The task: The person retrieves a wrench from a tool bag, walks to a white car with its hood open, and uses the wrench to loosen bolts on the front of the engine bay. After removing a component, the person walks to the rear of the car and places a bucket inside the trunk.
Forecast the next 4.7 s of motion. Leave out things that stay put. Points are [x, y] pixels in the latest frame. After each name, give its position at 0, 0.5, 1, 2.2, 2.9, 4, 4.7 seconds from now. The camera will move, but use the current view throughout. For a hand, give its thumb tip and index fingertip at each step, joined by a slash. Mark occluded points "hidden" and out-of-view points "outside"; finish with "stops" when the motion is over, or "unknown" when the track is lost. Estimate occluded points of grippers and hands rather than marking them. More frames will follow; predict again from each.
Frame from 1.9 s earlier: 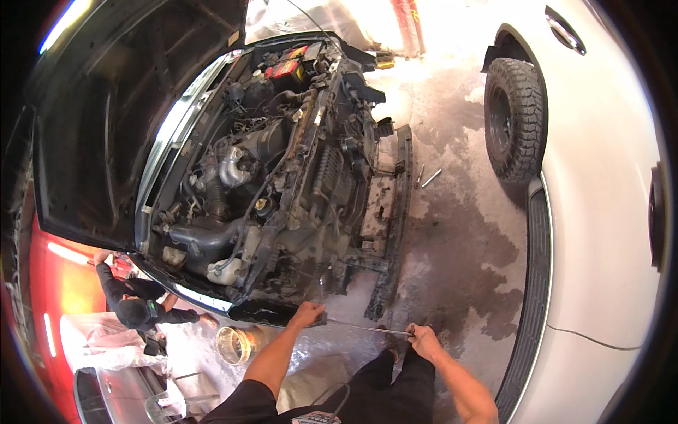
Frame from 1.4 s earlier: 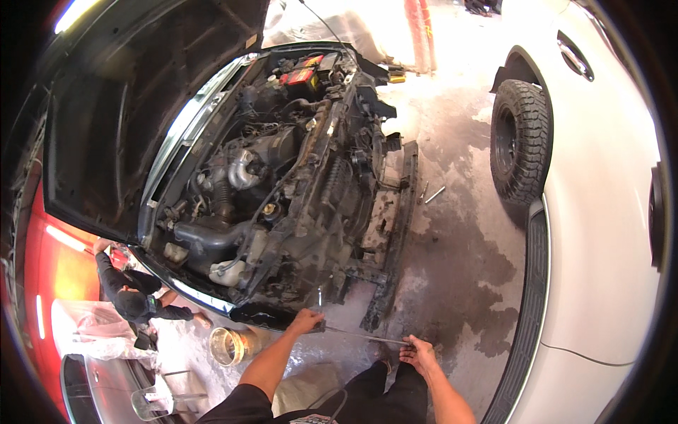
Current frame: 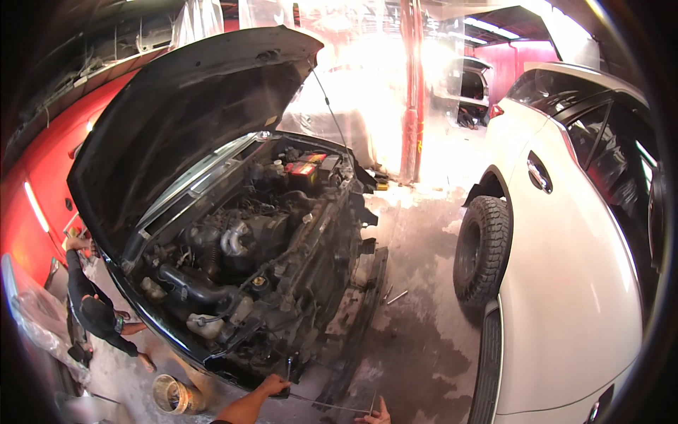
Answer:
T-handle socket wrench: [339, 407] [322, 403] [315, 400] hidden [339, 405] [334, 406] [335, 410]

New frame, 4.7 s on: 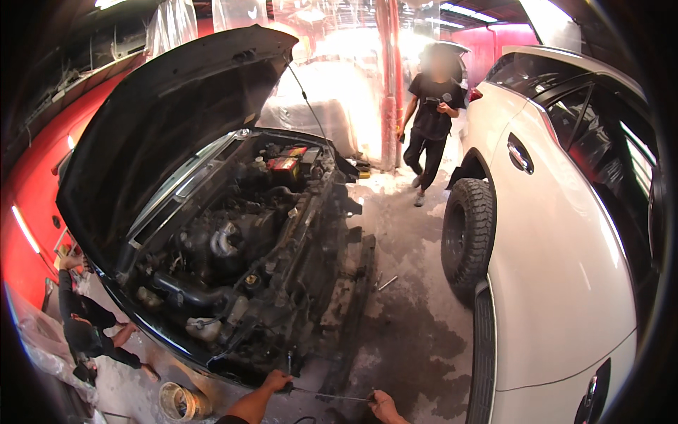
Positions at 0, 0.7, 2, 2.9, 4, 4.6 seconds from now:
right hand: [371, 400]/[371, 394] [373, 393]/[372, 388] [376, 391]/[372, 397] stops

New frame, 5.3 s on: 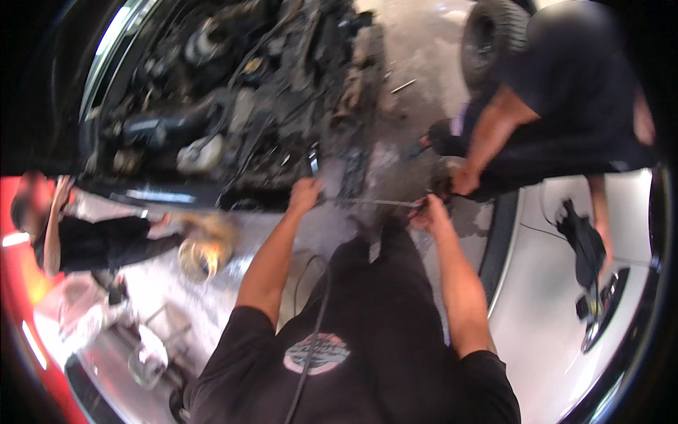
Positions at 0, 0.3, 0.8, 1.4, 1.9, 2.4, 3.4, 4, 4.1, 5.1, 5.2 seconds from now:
right hand: [426, 196]/[416, 201] [422, 200]/[418, 195] [418, 216]/[418, 209] [426, 205]/[417, 200] [418, 218]/[413, 213] [414, 211]/[410, 205] [409, 220]/[409, 213] [417, 204]/[407, 210] [416, 205]/[406, 210] [412, 217]/[408, 214] [412, 215]/[407, 212]

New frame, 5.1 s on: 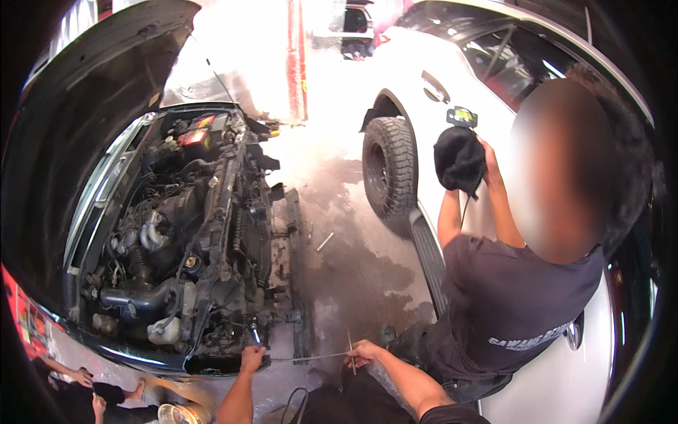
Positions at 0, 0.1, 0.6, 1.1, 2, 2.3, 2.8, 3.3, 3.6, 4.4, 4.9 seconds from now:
right hand: [349, 354]/[346, 353] [348, 352]/[344, 351] [348, 349]/[345, 346] [353, 346]/[350, 334] [351, 355]/[350, 352] [351, 360]/[350, 357] [352, 358]/[351, 353] [347, 351]/[346, 349] [347, 356]/[343, 354] stops

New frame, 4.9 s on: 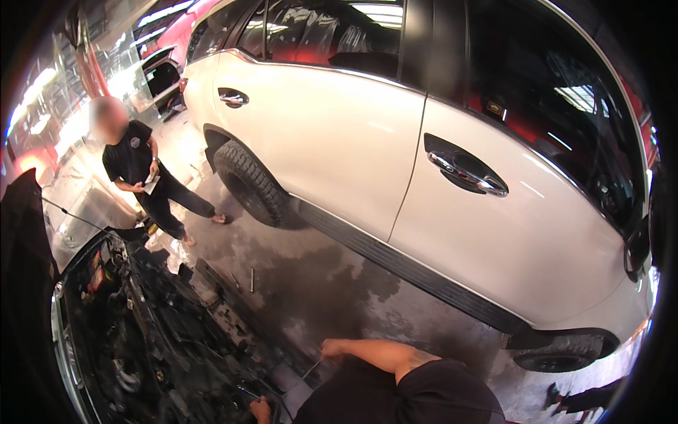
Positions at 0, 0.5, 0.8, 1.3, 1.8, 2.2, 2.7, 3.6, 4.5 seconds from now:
T-handle socket wrench: [307, 373] [308, 372] [305, 379] [299, 376] [290, 384] [288, 386] [299, 369] stops
right hand: [321, 357]/[324, 357] [323, 359]/[321, 352] [326, 359]/[325, 354] [319, 346]/[317, 345] [322, 353]/[320, 352] [313, 341]/[316, 346] [320, 351]/[314, 347] [318, 346]/[314, 343] [315, 339]/[318, 348]

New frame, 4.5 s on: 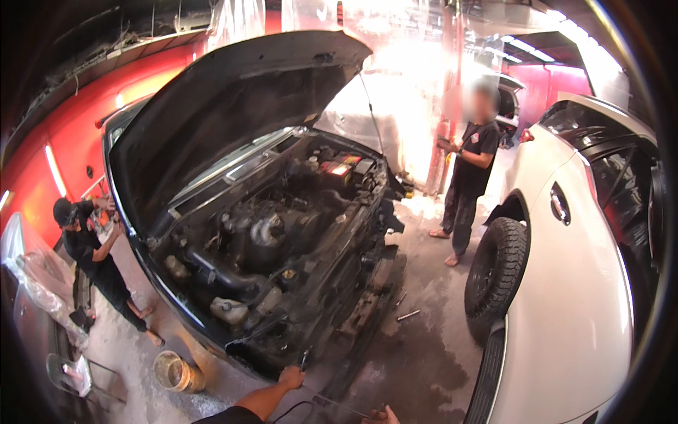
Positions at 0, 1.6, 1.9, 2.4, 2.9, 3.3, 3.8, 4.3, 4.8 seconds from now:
right hand: [381, 408]/[371, 413] [378, 420]/[381, 410] [370, 423]/[371, 415] [368, 423]/[369, 418] [373, 423]/[369, 416] [371, 421]/[374, 412] [370, 421]/[369, 413] [375, 417]/[371, 412] [374, 417]/[373, 409]

